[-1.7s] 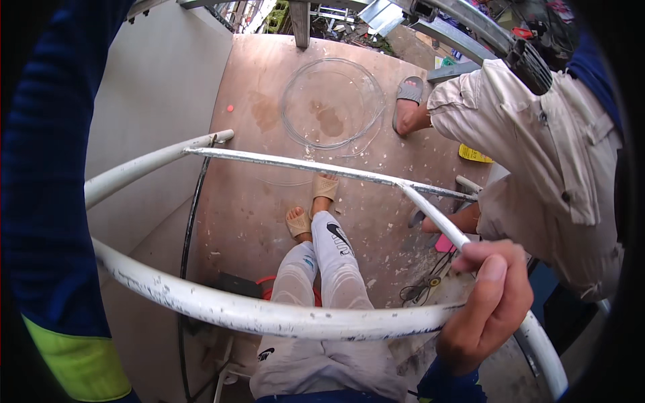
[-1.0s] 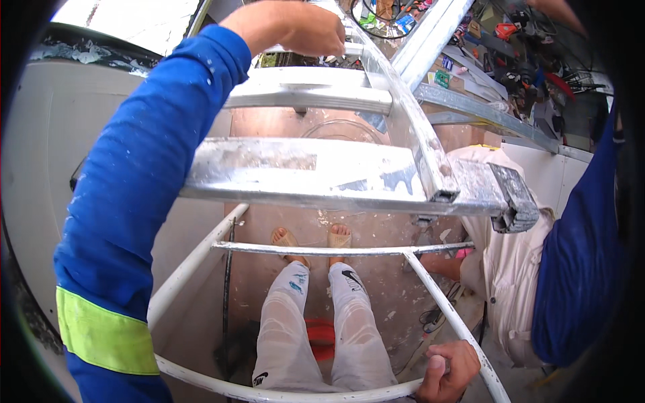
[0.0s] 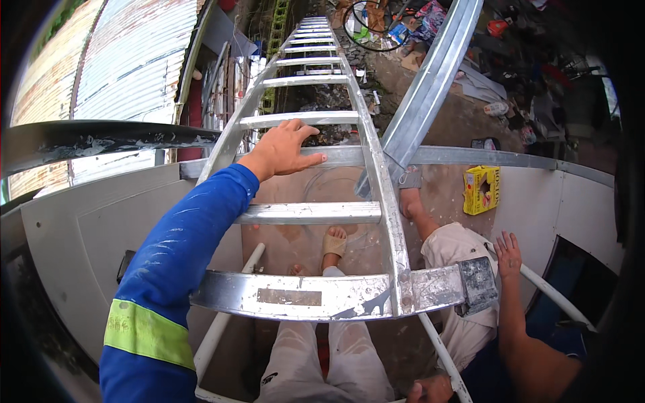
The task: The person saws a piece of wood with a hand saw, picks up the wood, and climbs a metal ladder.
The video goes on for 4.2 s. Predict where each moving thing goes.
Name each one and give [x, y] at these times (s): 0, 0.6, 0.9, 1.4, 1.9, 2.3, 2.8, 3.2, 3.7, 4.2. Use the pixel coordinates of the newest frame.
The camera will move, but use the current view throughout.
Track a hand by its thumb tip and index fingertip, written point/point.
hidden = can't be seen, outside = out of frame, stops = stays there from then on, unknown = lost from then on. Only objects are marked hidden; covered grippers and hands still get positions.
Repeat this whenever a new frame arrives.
left hand: [321, 156]/[310, 135] [310, 172]/[307, 142] [313, 174]/[310, 145] [308, 176]/[307, 146] [304, 176]/[304, 148] [301, 177]/[301, 149] [301, 175]/[300, 149] [303, 175]/[301, 148] stops
right hand: [417, 382]/[417, 385] [415, 380]/[416, 384] [414, 379]/[416, 384] [412, 375]/[416, 386] [400, 379]/[406, 388] [399, 379]/[407, 390] [404, 377]/[410, 373] [405, 368]/[411, 363] [402, 375]/[408, 370] [407, 373]/[412, 367]

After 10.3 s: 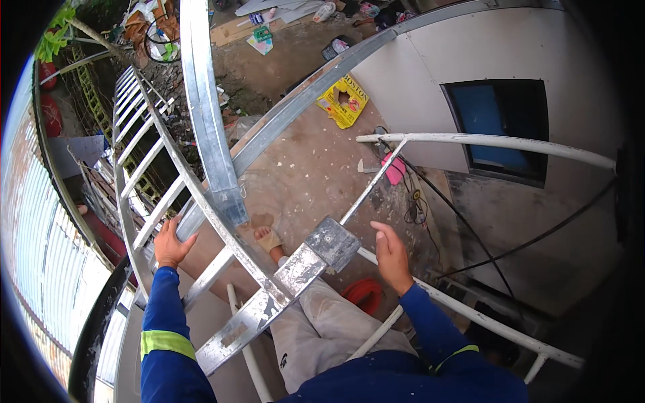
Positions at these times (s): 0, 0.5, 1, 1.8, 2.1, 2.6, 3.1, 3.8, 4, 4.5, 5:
right hand: [379, 232]/[373, 230] [368, 302]/[374, 299] stops

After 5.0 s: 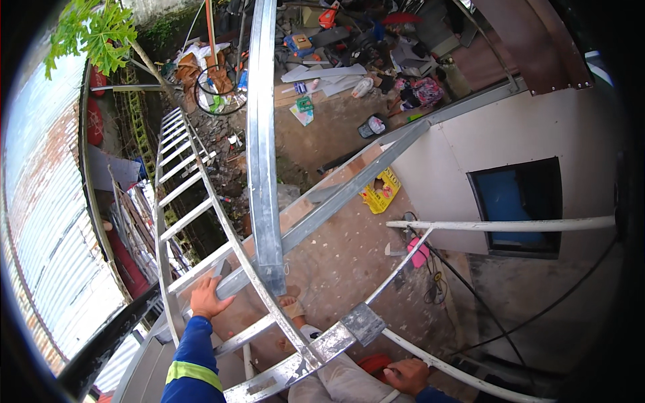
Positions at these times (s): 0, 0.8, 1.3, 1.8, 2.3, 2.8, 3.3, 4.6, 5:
right hand: [385, 369]/[389, 368] [385, 371]/[389, 368] [384, 372]/[389, 370] [384, 375]/[389, 371] [385, 375]/[390, 371] [389, 372]/[392, 367] [388, 370]/[391, 369] [396, 367]/[404, 368] [395, 367]/[403, 368]

